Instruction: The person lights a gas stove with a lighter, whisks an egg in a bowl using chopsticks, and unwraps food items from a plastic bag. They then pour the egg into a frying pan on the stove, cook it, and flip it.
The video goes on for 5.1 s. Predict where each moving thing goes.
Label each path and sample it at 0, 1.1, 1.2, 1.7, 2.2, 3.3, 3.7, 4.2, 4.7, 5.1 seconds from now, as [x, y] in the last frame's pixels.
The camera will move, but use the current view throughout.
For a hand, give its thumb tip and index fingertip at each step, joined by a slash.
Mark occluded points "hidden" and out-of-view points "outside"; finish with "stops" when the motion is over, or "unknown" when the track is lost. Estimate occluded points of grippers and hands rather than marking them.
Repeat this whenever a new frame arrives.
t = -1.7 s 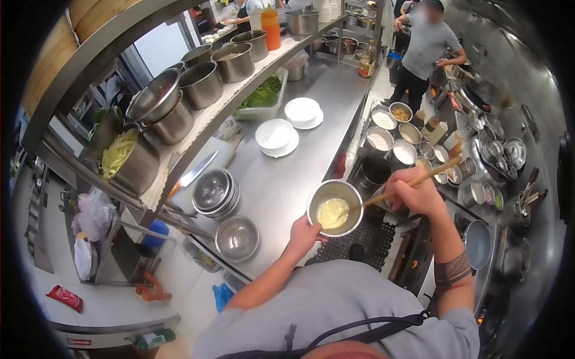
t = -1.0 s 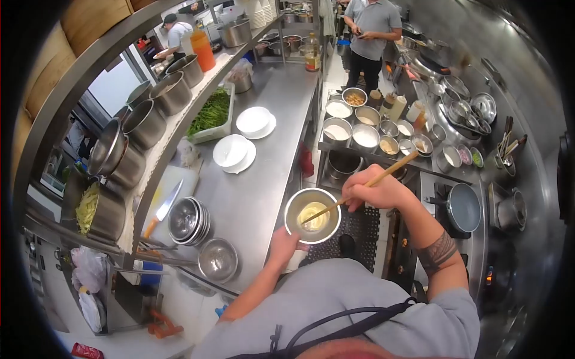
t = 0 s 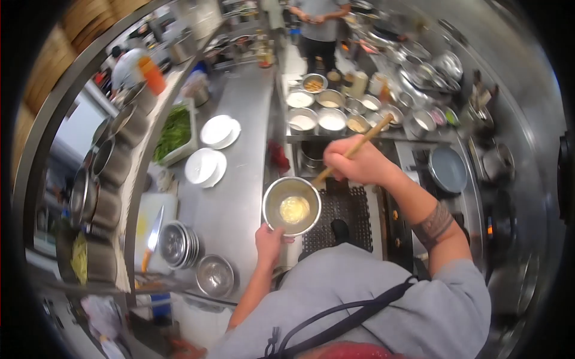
steel mixing bowl: [292, 206] [406, 128] [408, 122] [412, 123] [388, 131] [235, 238] stops
long wooden chopsticks: [350, 152] [459, 104] [471, 102] [508, 99] [486, 100] hidden hidden hidden hidden hidden
left hand: [283, 229]/[283, 223] [399, 134]/[399, 133] [404, 129]/[402, 128] [412, 126]/[410, 125] [386, 141]/[384, 138] [243, 256]/[245, 255] [316, 301]/[316, 299] [341, 355]/[345, 349] [323, 319]/[327, 312] [338, 285]/[341, 289]
right hand: [332, 166]/[330, 175] [456, 102]/[453, 107] [467, 97]/[464, 101] [504, 93]/[503, 96] [492, 87]/[493, 96] [346, 263]/[346, 254] [361, 328]/[365, 320] outside [362, 344]/[364, 340] [378, 302]/[376, 301]

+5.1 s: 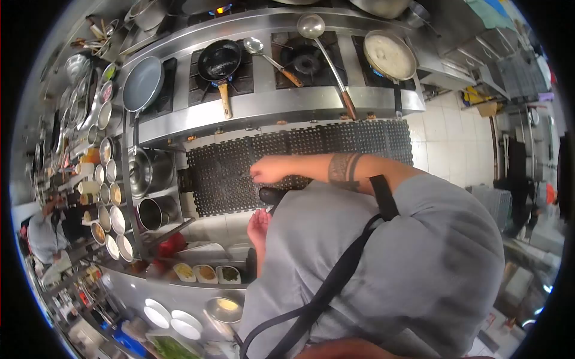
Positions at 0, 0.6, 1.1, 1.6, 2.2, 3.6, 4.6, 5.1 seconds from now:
clear plastic bag: [218, 326] [218, 326] [218, 326] [218, 326] [218, 326] [218, 326] [219, 321] [206, 330]
bunch of long white food rolls: [218, 324] [218, 324] [218, 324] [218, 324] [218, 324] [218, 324] [218, 320] [206, 330]
left hand: [252, 216]/[257, 211] [266, 216]/[267, 216] [298, 220]/[299, 220] [307, 239]/[307, 238] [286, 234]/[284, 233] [190, 226]/[192, 224] [211, 316]/[223, 330] [200, 334]/[203, 332]
right hand: [260, 182]/[263, 179] [357, 139]/[362, 144] [338, 116]/[341, 119] [340, 118]/[341, 118] [250, 130]/[259, 128] [204, 164]/[207, 158] [159, 246]/[159, 240] [175, 209]/[176, 204]

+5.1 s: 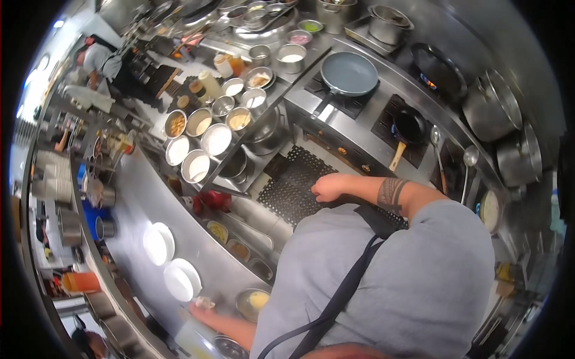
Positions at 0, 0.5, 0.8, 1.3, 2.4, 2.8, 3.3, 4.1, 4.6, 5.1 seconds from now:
clear plastic bag: [204, 303] [189, 274] [225, 188] [296, 123] [301, 131] [308, 132] [311, 174] [337, 147] [333, 157] [355, 178]
bunch of long white food rolls: [204, 303] [194, 277] [225, 198] [292, 140] [290, 149] [297, 153] [299, 183] [317, 174] [300, 202] [325, 199]
left hand: [193, 301]/[195, 300] [194, 278]/[187, 274] [228, 211]/[222, 181] [299, 146]/[294, 123] [300, 147]/[302, 130] [308, 151]/[309, 133] [314, 191]/[317, 175] [332, 173]/[328, 162] [307, 188]/[311, 177] [337, 196]/[338, 181]
right hand: [321, 200]/[319, 195] [336, 167]/[338, 165] [339, 123]/[339, 129] [383, 12]/[369, 18] [392, 22]/[389, 22] [357, 59]/[349, 63] [355, 198]/[360, 200] [342, 163]/[340, 168] [336, 165]/[326, 174] [357, 199]/[356, 185]

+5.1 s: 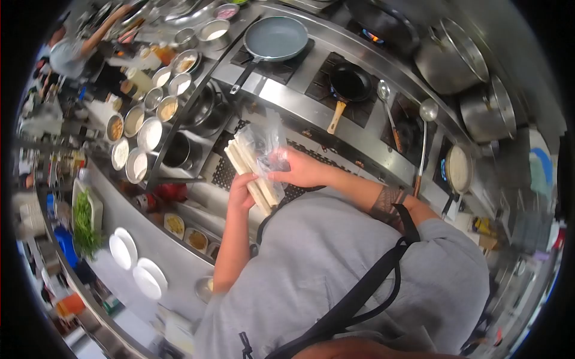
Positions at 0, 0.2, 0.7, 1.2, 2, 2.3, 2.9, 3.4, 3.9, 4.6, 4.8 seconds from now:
steel mixing bowl: [206, 289] [206, 289] [206, 289] [206, 289] [206, 289] [206, 289] [206, 289] [206, 289] [206, 289] [218, 284] [232, 248]
clear plastic bag: [264, 153] [280, 164] [300, 213] [311, 212] [296, 292] [300, 277] [296, 270] [297, 278] [299, 287] stops
bunch of long white food rolls: [252, 176] [264, 181] [278, 235] [168, 261] [176, 270] stops
left hand: [254, 174]/[257, 157] [268, 185]/[269, 172] [282, 240]/[270, 229] [178, 273]/[167, 264] [302, 273]/[289, 262] [301, 279]/[294, 280] [308, 273]/[307, 272] [312, 265]/[309, 263] [310, 263]/[309, 259] [237, 288]/[236, 284] [252, 260]/[251, 256]
right hand: [272, 175]/[272, 158] [289, 178]/[284, 168] [320, 166]/[306, 167] [334, 187]/[327, 184] [300, 266]/[294, 266] [320, 244]/[315, 237] [362, 222]/[362, 218] [383, 222]/[385, 220] [370, 204]/[373, 204] [350, 224]/[348, 220] [349, 221]/[347, 218]

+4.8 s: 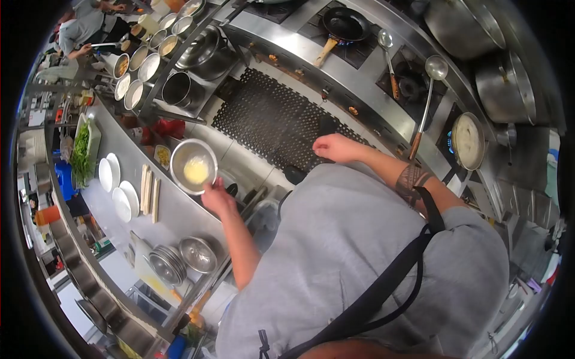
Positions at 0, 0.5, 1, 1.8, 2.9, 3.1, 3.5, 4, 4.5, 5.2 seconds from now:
steel mixing bowl: [194, 166] [320, 49] [364, 15] outside [362, 16] [303, 38] [186, 197] [197, 259] [197, 259] hidden
left hand: [209, 180]/[209, 177] [313, 64]/[313, 65] [310, 68]/[307, 71] [278, 114]/[278, 117] [273, 152]/[273, 155] [273, 182]/[273, 183] [290, 245]/[292, 245] [298, 252]/[302, 251] [265, 215]/[267, 218] [224, 139]/[221, 141]
right hand: [317, 152]/[316, 150] [340, 54]/[338, 55] [375, 26]/[379, 30] [376, 6]/[377, 5] [362, 28]/[358, 30] [312, 54]/[310, 55] [198, 199]/[199, 197] [210, 225]/[214, 225] [312, 66]/[312, 76] [320, 53]/[320, 56]

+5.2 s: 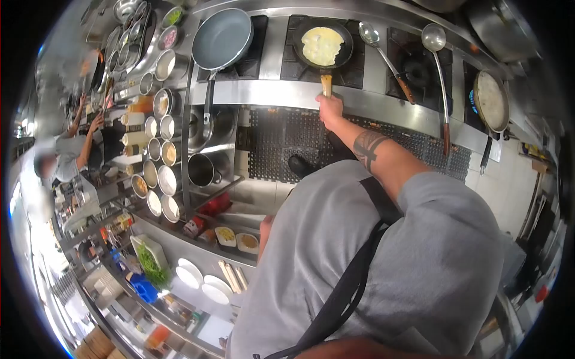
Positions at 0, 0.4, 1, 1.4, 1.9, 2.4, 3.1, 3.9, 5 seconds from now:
long steel ladle with wooden grip: [443, 88] [443, 88] [443, 88] [443, 88] [443, 88] [443, 88] [443, 88] [442, 91] [501, 137]
left hand: [276, 216]/[274, 216] [257, 212]/[256, 212] [257, 203]/[259, 205] [262, 204]/[263, 205] [265, 206]/[266, 207] [262, 206]/[263, 208] [286, 212]/[285, 212] [334, 215]/[336, 214] [441, 181]/[439, 182]
right hand: [317, 97]/[319, 100] [319, 97]/[321, 101] [322, 98]/[324, 101] [325, 98]/[326, 102] [328, 97]/[330, 102] [319, 93]/[324, 98] [319, 101]/[325, 106] [435, 140]/[440, 128] [516, 171]/[515, 165]

